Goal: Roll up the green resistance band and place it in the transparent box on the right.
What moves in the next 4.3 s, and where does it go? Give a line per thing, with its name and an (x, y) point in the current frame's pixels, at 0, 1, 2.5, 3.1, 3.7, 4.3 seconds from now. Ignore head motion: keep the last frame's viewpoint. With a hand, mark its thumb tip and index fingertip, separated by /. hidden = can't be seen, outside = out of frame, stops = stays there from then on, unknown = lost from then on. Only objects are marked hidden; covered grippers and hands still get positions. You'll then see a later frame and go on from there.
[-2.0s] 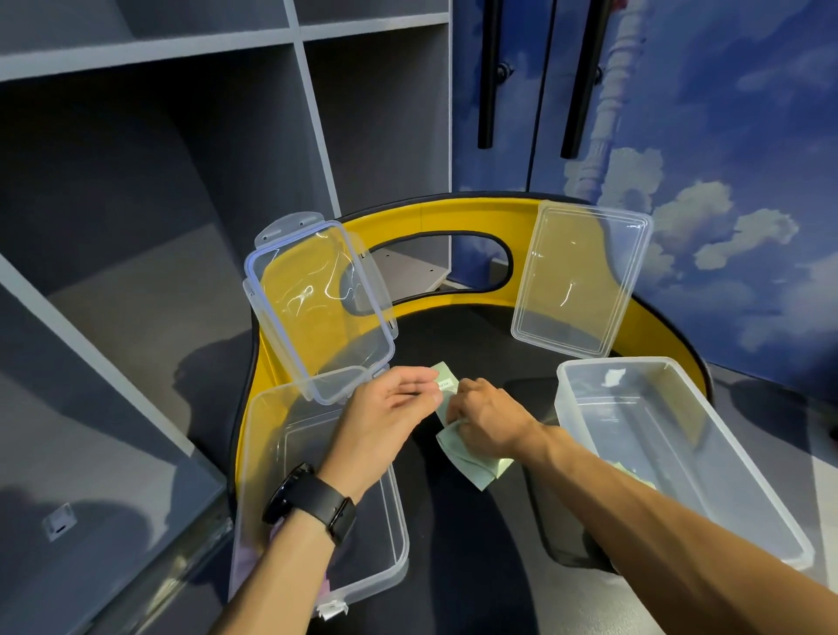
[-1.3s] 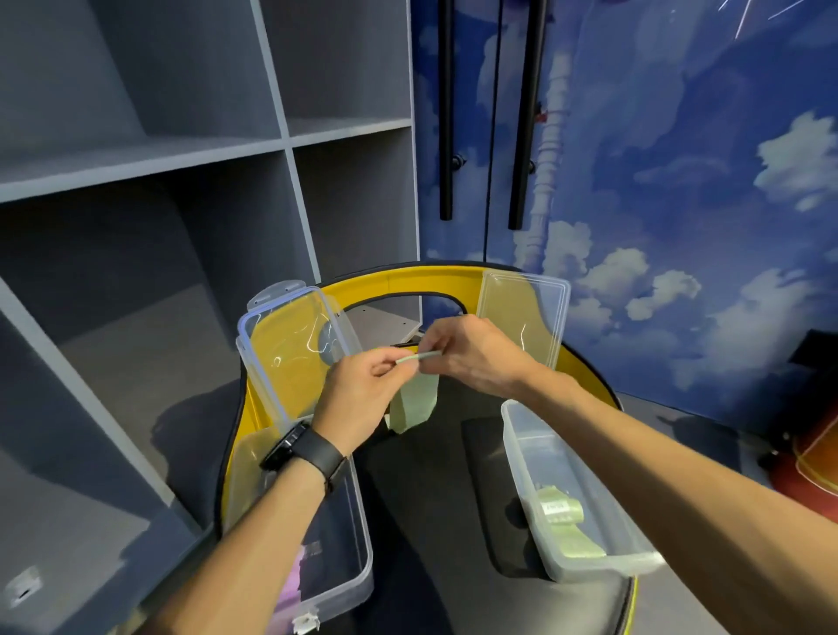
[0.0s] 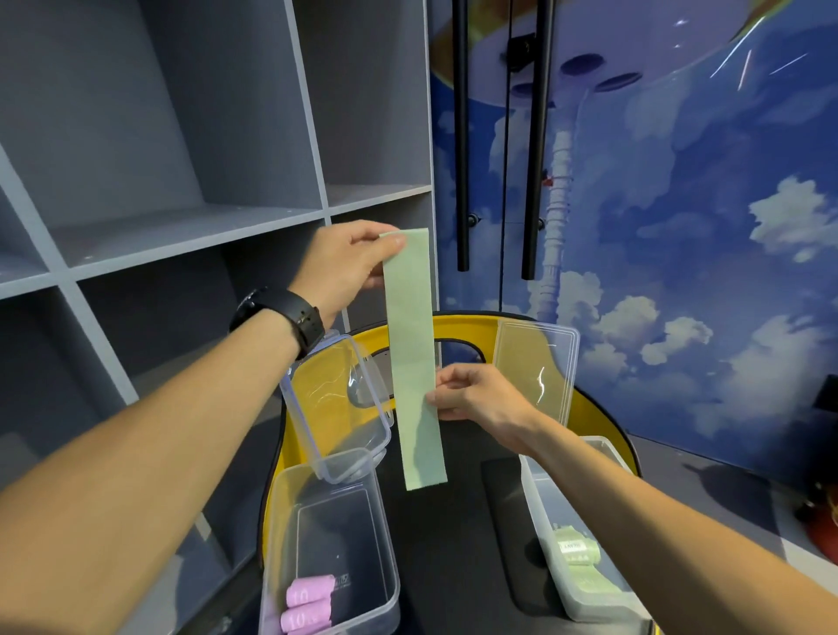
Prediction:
green resistance band: (415, 356) (427, 352) (441, 477) stops
left hand: (397, 236)/(404, 232) (419, 251)/(427, 248) (428, 432)/(437, 420) (426, 440)/(434, 430) (439, 445)/(437, 413) (428, 444)/(436, 428)
right hand: (427, 397)/(430, 393) (449, 305)/(451, 284) (453, 427)/(450, 427) (450, 434)/(445, 432) (453, 436)/(452, 430) (446, 438)/(444, 435)

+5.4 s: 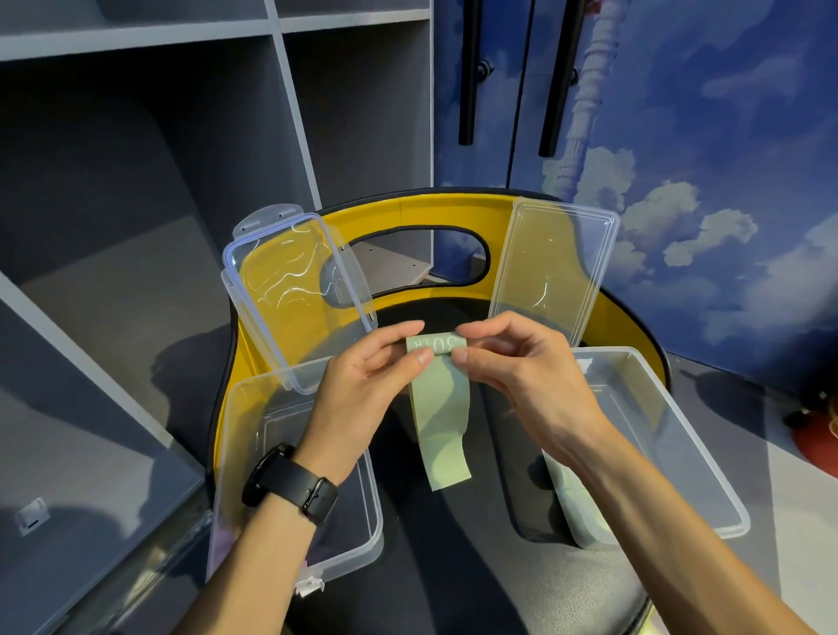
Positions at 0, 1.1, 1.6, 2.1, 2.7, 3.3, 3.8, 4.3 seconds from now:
green resistance band: (440, 399) (437, 393) (447, 376) (432, 380) (430, 382) (445, 375) (444, 382) (434, 382)
left hand: (428, 352)/(429, 319) (425, 353)/(422, 317) (428, 350)/(426, 317) (426, 357)/(426, 320) (426, 352)/(426, 324) (416, 353)/(417, 323) (427, 366)/(426, 331) (422, 368)/(422, 336)
right hand: (457, 357)/(458, 336) (469, 333)/(458, 321) (458, 345)/(452, 318) (460, 342)/(451, 340) (452, 357)/(451, 333) (461, 354)/(462, 334) (464, 352)/(460, 340) (460, 351)/(451, 345)

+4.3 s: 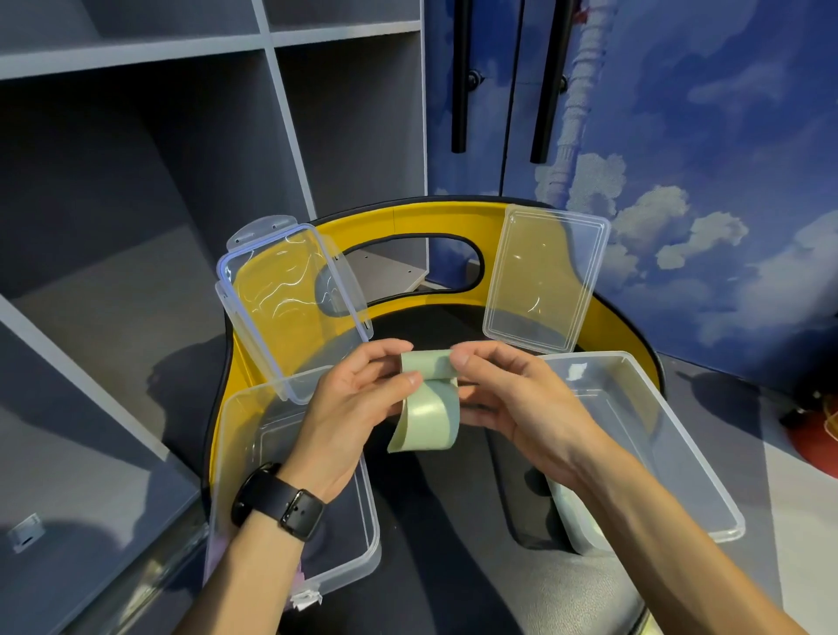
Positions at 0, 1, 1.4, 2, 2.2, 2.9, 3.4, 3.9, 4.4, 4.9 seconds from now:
green resistance band: (428, 391) (434, 383) (437, 383) (452, 397) (451, 398) (571, 389) (595, 423) (562, 435) stops
left hand: (415, 378)/(415, 345) (413, 371)/(419, 343) (425, 381)/(424, 349) (437, 417)/(437, 378) (436, 418)/(438, 379) (443, 395)/(448, 376) (467, 405)/(469, 384) (458, 401)/(462, 382) stops
right hand: (453, 361)/(444, 354) (450, 382)/(442, 361) (443, 385)/(443, 363) (437, 404)/(428, 381) (435, 406)/(428, 383) (557, 400)/(548, 377) (592, 433)/(581, 414) (564, 442)/(545, 426) stops

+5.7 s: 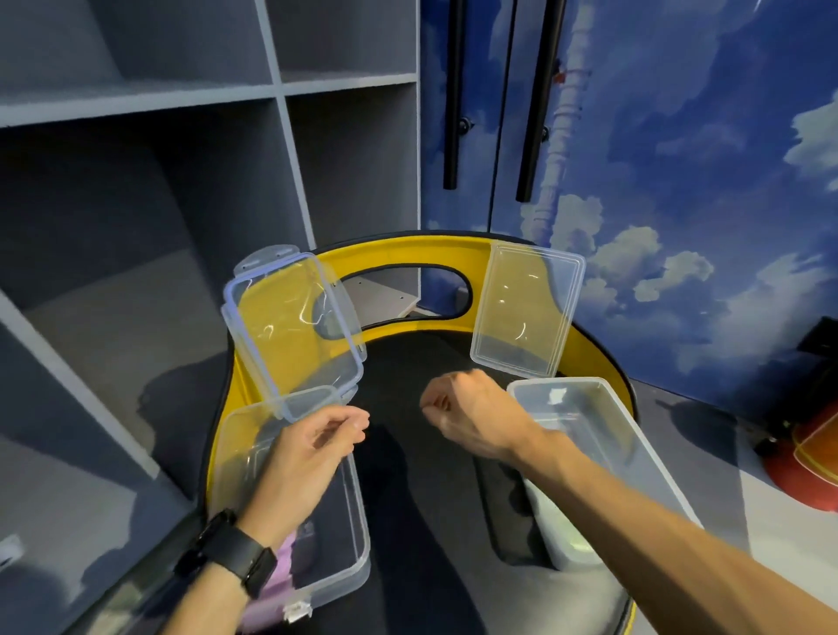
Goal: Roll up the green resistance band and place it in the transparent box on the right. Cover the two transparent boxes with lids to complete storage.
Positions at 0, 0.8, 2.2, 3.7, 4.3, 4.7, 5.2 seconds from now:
transparent box with pink rolls: (293, 508) (293, 508) (352, 497) (416, 488) stops
left hand: (355, 421)/(369, 416) (245, 451)/(254, 447) (286, 479)/(277, 496) (354, 464)/(341, 479) (354, 450)/(344, 467) (278, 388)/(249, 395) (259, 356)/(251, 376)
right hand: (427, 403)/(420, 405) (330, 432)/(327, 440) (413, 449)/(405, 453) (469, 440)/(464, 440) (468, 425)/(470, 428) (378, 366)/(386, 364) (337, 323)/(348, 297)

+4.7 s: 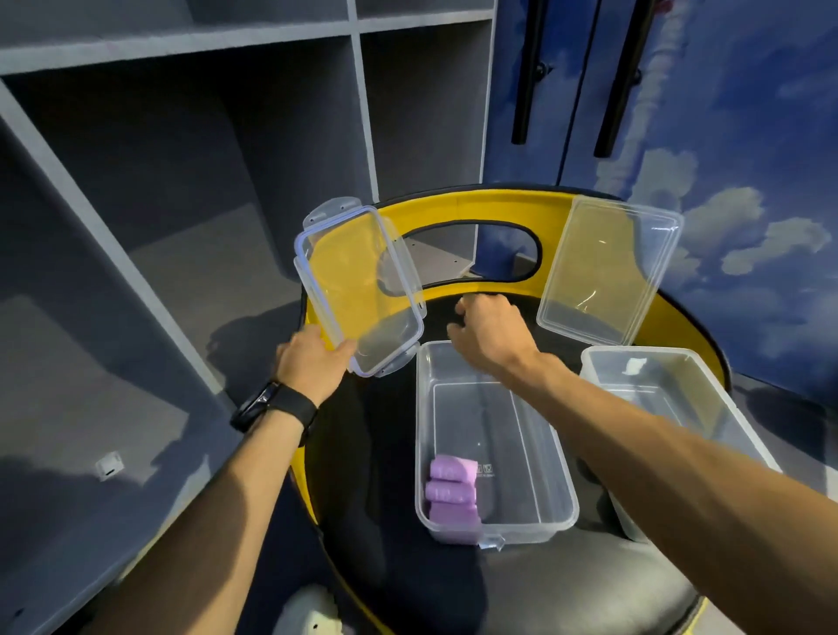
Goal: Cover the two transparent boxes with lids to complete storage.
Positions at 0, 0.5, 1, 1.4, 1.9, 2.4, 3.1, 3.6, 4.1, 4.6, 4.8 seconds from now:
clear lid with blue rim: (360, 288) (357, 286) (360, 286) (360, 287) (387, 268) (477, 310) (492, 415) (488, 430) stops
left hand: (354, 335)/(325, 340) (334, 303)/(325, 323) (330, 302)/(327, 320) (329, 301)/(328, 318) (345, 289)/(349, 295) (386, 344)/(402, 313) (425, 411)/(425, 403) (426, 435)/(405, 405) (428, 442)/(404, 412) (427, 435)/(409, 406) (425, 434)/(433, 429)
right hand: (452, 320)/(458, 319) (406, 277)/(417, 252) (418, 268)/(413, 261) (417, 269)/(411, 264) (452, 257)/(450, 260) (548, 319)/(542, 305) (543, 401)/(551, 405) (540, 413)/(551, 402) (544, 429)/(551, 428) (551, 419)/(545, 425) (553, 416)/(542, 418)

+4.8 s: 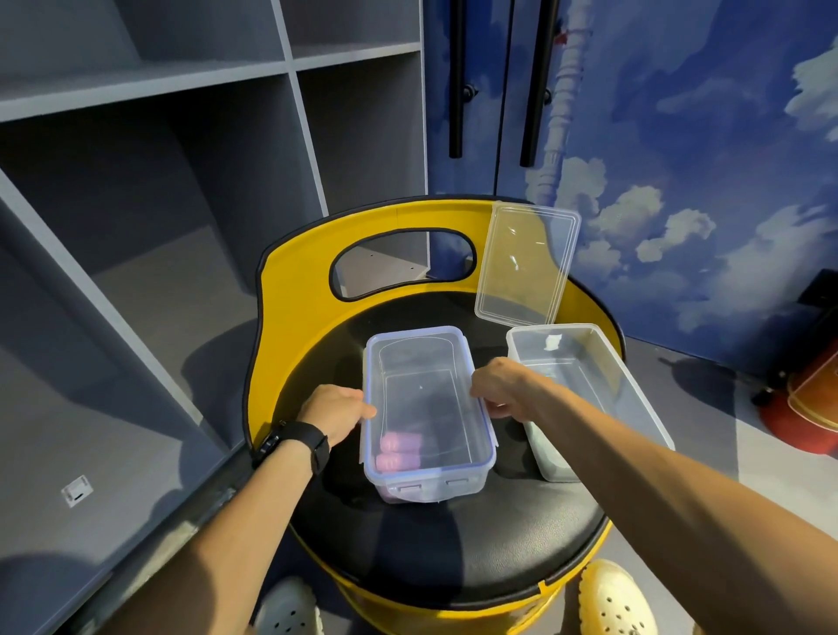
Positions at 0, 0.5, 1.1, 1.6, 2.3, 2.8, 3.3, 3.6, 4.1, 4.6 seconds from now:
transparent box with pink rolls: (427, 429) (427, 429) (427, 429) (427, 429) (427, 429) (427, 429) (427, 429) (423, 426) (355, 410) (335, 406)
clear lid with blue rim: (426, 405) (426, 404) (424, 405) (421, 404) (420, 410) (420, 408) (418, 406) (421, 408) (353, 391) (334, 388)
left hand: (372, 410)/(379, 406) (372, 411)/(378, 398) (396, 356)/(384, 333) (430, 346)/(409, 321) (450, 353)/(412, 330) (450, 355)/(412, 337) (442, 352)/(433, 338) (431, 381)/(418, 350) (367, 366)/(356, 340) (349, 358)/(337, 335)
right hand: (479, 385)/(471, 389) (478, 395)/(466, 395) (411, 432)/(412, 359) (418, 497)/(391, 391) (415, 501)/(391, 396) (415, 498)/(394, 396) (406, 478)/(397, 391) (438, 455)/(448, 376) (361, 433)/(384, 364) (338, 423)/(361, 362)

